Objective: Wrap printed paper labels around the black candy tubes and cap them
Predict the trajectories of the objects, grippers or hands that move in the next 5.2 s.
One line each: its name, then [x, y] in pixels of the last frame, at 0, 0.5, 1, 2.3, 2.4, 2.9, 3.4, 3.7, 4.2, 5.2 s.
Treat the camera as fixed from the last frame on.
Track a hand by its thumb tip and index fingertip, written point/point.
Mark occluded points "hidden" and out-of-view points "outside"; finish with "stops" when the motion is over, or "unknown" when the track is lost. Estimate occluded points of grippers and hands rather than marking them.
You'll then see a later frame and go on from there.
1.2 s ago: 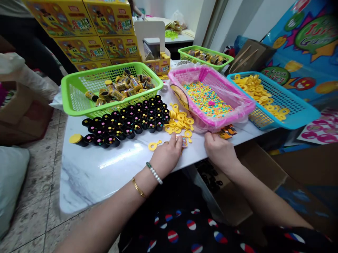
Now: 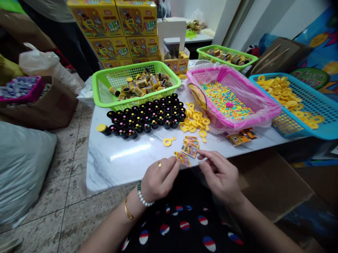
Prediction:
printed yellow label sleeve: [182, 158] [148, 174] [134, 167] [125, 177] [119, 182] [117, 184] [107, 185] [95, 201] [73, 196] [95, 185]
printed yellow label sleeve: hidden [158, 173] [154, 162] hidden hidden hidden hidden [152, 170] stops
black candy tube with yellow cap: [104, 129] [104, 129] [104, 129] [104, 129] [104, 129] [104, 129] [104, 129] [104, 133] [100, 159] [119, 169]
left hand: [174, 171]/[184, 162] [131, 193]/[132, 191] [129, 170]/[134, 172] [110, 186]/[113, 188] [111, 188]/[116, 187] [109, 191]/[114, 187] [108, 190]/[116, 185] [88, 202]/[101, 198] [63, 204]/[78, 196] [83, 185]/[99, 182]
right hand: [200, 163]/[196, 153] [145, 182]/[154, 188] [146, 171]/[150, 175] [126, 177]/[129, 179] [123, 180]/[126, 182] [121, 184]/[123, 187] [110, 183]/[117, 187] [93, 143]/[95, 135] [70, 176]/[72, 162] [104, 187]/[103, 173]

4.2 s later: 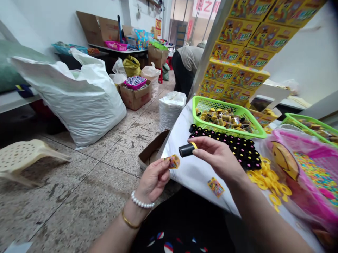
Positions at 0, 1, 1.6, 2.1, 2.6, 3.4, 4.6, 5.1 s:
printed yellow label sleeve: [173, 162] [187, 165] [201, 169] [206, 173] [209, 175] [223, 181] [223, 187] [227, 181]
black candy tube with yellow cap: [187, 149] [196, 166] [211, 173] [205, 176] [206, 176] [217, 184] [217, 189] [221, 181]
left hand: [172, 162]/[171, 163] [185, 160]/[187, 165] [210, 181]/[208, 164] [220, 182]/[214, 168] [222, 184]/[218, 173] [235, 186]/[228, 179] [241, 193]/[230, 182] [235, 193]/[233, 181]
right hand: [190, 150]/[186, 142] [200, 171]/[200, 162] [221, 183]/[220, 169] [218, 186]/[220, 173] [221, 181]/[220, 175] [239, 194]/[239, 185] stops

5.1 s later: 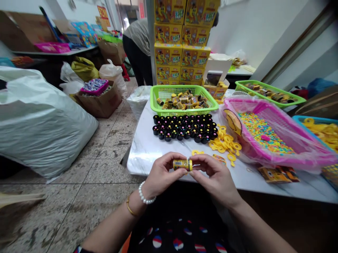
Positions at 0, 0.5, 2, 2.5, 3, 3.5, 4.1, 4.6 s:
printed yellow label sleeve: [181, 164] hidden [235, 98] [227, 167] [204, 171] [181, 175] [193, 171] [196, 171]
black candy tube with yellow cap: [183, 164] [220, 117] [239, 101] [231, 168] [209, 172] [187, 175] [198, 172] [199, 171]
left hand: [187, 173]/[186, 162] [216, 128]/[226, 117] [255, 97]/[242, 102] [239, 173]/[230, 166] unknown

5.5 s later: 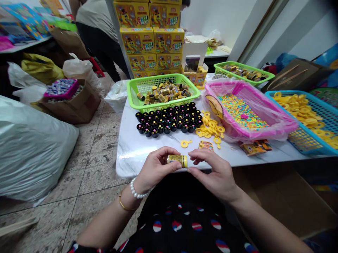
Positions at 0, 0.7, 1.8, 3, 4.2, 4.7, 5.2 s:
printed yellow label sleeve: [175, 160] [178, 163] [177, 162] [177, 156] [166, 170] [162, 115] hidden
black candy tube with yellow cap: [178, 161] [181, 164] [179, 163] [179, 156] [167, 170] [164, 115] hidden
left hand: [183, 165]/[180, 156] [185, 174]/[184, 159] [184, 166]/[184, 159] [176, 163]/[174, 152] unknown
right hand: [192, 168]/[191, 156] [190, 169]/[190, 162] [185, 168]/[184, 163] [185, 165]/[180, 150] [172, 179]/[165, 163] [170, 124]/[168, 114] [296, 108]/[290, 107]

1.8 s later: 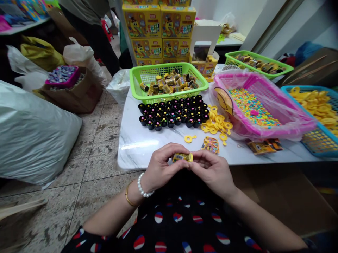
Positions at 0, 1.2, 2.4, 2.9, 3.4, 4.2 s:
printed yellow label sleeve: [181, 157] [182, 152] [169, 165] [168, 106] hidden hidden
black candy tube with yellow cap: [183, 158] [184, 152] [170, 165] [170, 106] hidden hidden
left hand: [189, 163]/[189, 155] [180, 158]/[178, 147] unknown
right hand: [189, 164]/[189, 159] [190, 161]/[185, 145] [175, 174]/[168, 158] [175, 116]/[174, 106] [323, 105]/[315, 104] outside

